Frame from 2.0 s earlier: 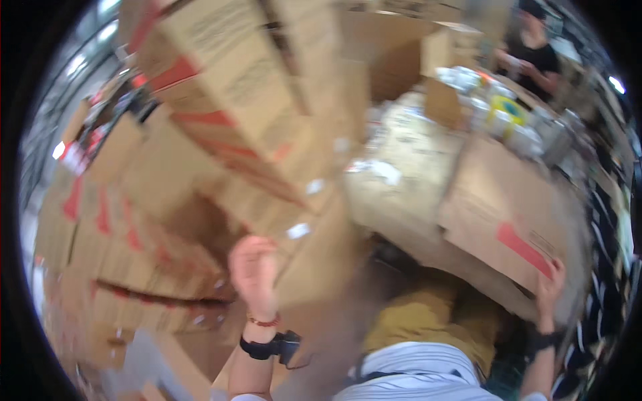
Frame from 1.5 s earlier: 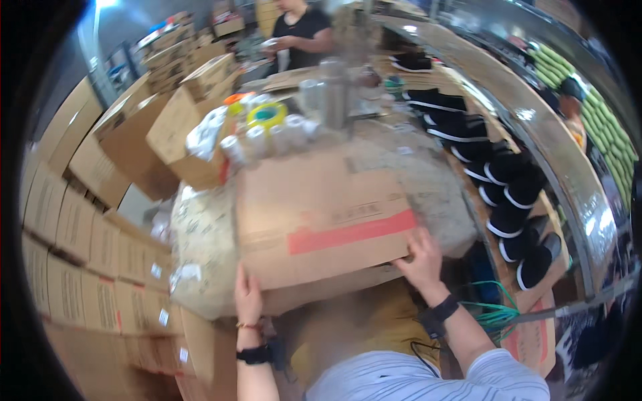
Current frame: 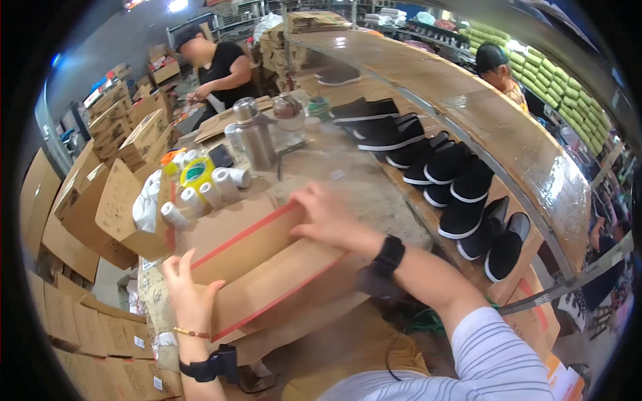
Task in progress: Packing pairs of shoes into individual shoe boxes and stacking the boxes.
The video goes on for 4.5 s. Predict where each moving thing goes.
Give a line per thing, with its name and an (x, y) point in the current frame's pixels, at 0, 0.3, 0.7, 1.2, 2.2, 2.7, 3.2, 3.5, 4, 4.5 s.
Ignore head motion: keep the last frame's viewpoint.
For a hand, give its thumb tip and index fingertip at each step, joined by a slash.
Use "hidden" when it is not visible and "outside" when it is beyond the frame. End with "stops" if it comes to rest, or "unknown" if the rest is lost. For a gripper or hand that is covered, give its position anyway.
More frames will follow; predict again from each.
brown shoe box with red stripe: (266, 269) (273, 269) (270, 269) (231, 251) (257, 267) (256, 261) (247, 301) hidden hidden hidden
black slip-on shoe: (448, 162) (448, 162) (432, 160) (346, 245) (269, 275) hidden hidden hidden hidden hidden
black slip-on shoe: (472, 180) (472, 180) (454, 188) (414, 213) (257, 260) hidden hidden hidden hidden hidden
left hand: (215, 287)/(189, 252) (210, 285)/(198, 260) (245, 292)/(229, 263) (314, 301)/(298, 267) (198, 289)/(184, 274) (250, 313)/(226, 263) (229, 388)/(181, 346) unknown
right hand: (291, 234)/(289, 200) (351, 184)/(353, 169) (450, 152)/(459, 147) (379, 226)/(352, 224) (313, 201)/(311, 175) (311, 258)/(270, 223) (331, 261)/(315, 225) outside/(167, 358) (180, 371)/(159, 346) (250, 291)/(237, 279)

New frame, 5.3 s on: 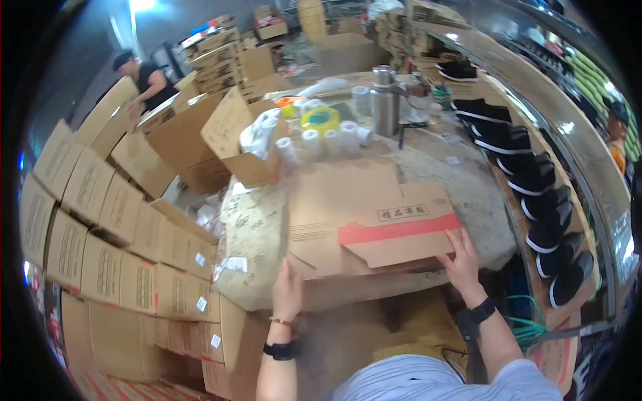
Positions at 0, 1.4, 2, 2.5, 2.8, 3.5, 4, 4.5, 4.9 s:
brown shoe box with red stripe: (366, 221) (372, 227) (342, 230) (323, 227) (333, 224) (332, 201) (348, 191) (350, 211) (359, 204)
left hand: (300, 276)/(284, 260) (289, 266)/(287, 245) (262, 266)/(268, 268) (249, 269)/(264, 263) (261, 264)/(271, 266) (255, 194)/(259, 187) (303, 212)/(269, 169) (287, 210)/(278, 192) (324, 220)/(319, 193)
right hand: (430, 260)/(448, 231) (434, 251)/(445, 231) (415, 258)/(410, 236) (399, 243)/(395, 227) (401, 236)/(401, 222) (421, 188)/(413, 171) (409, 145)/(409, 132) (387, 181)/(390, 148) (536, 191)/(554, 185)

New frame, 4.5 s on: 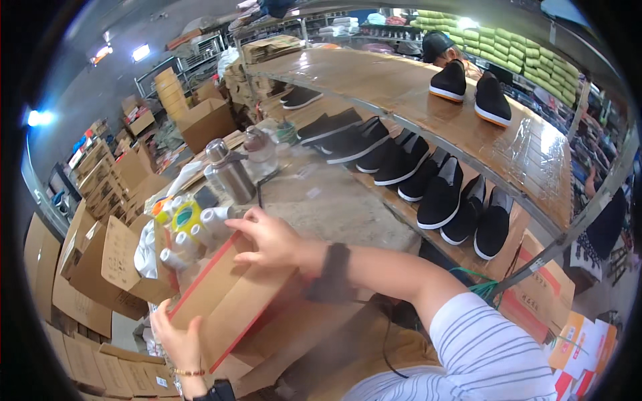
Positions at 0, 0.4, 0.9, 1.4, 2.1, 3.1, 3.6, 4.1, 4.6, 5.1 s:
brown shoe box with red stripe: (231, 296) (243, 282) (238, 284) (228, 290) (228, 290) (252, 289) (265, 309) hidden hidden hidden
brown shoe box with red stripe: (291, 326) (291, 326) (291, 326) (291, 326) (291, 326) (291, 326) (291, 326) (291, 326) (291, 326) (255, 297)
black slip-on shoe: (422, 175) (422, 175) (404, 175) (286, 289) (249, 311) hidden hidden hidden hidden hidden
black slip-on shoe: (440, 193) (436, 199) (440, 210) (348, 237) (265, 218) hidden hidden hidden hidden hidden
left hand: (187, 316)/(172, 304) (222, 309)/(207, 288) (223, 316)/(216, 301) (292, 327)/(278, 301) (271, 314)/(268, 298) (262, 324)/(235, 280) (243, 353)/(205, 338) unknown
right hand: (246, 256)/(236, 225) (415, 169)/(431, 153) (419, 156)/(425, 157) (330, 233)/(305, 230) (287, 237)/(276, 229) (312, 270)/(266, 245) (337, 227)/(322, 229) outside (299, 353)/(291, 351) (329, 305)/(318, 267)

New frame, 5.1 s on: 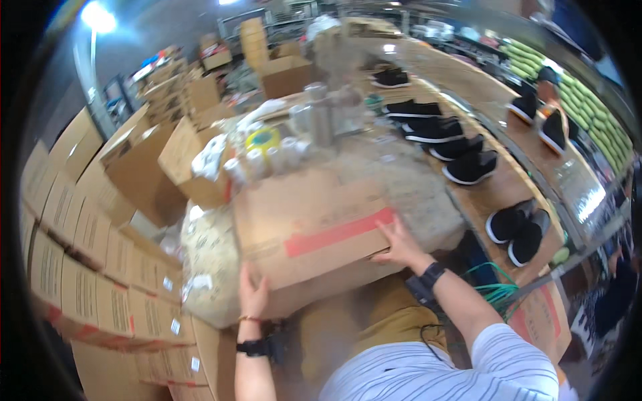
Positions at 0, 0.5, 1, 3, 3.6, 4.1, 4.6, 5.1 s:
brown shoe box with red stripe: (313, 226) (270, 232) (279, 193) (287, 188) (301, 191) (308, 213) (316, 217) (142, 285)
black slip-on shoe: (510, 221) (510, 221) (510, 221) (315, 209) (315, 217) hidden hidden hidden
black slip-on shoe: (529, 238) (529, 238) (529, 238) (398, 192) (305, 194) hidden hidden hidden
left hand: (266, 280)/(247, 263) (232, 268)/(223, 259) (211, 196)/(224, 191) (290, 217)/(296, 198) (275, 219)/(231, 197) (278, 241)/(277, 216) (291, 245)/(290, 210) (115, 351)/(109, 324)
right hand: (374, 257)/(378, 219) (346, 245)/(341, 223) (319, 181)/(308, 161) (398, 176)/(380, 172) (353, 159)/(354, 154) (356, 205)/(319, 185) (353, 197)/(346, 179) (200, 220)/(198, 212)

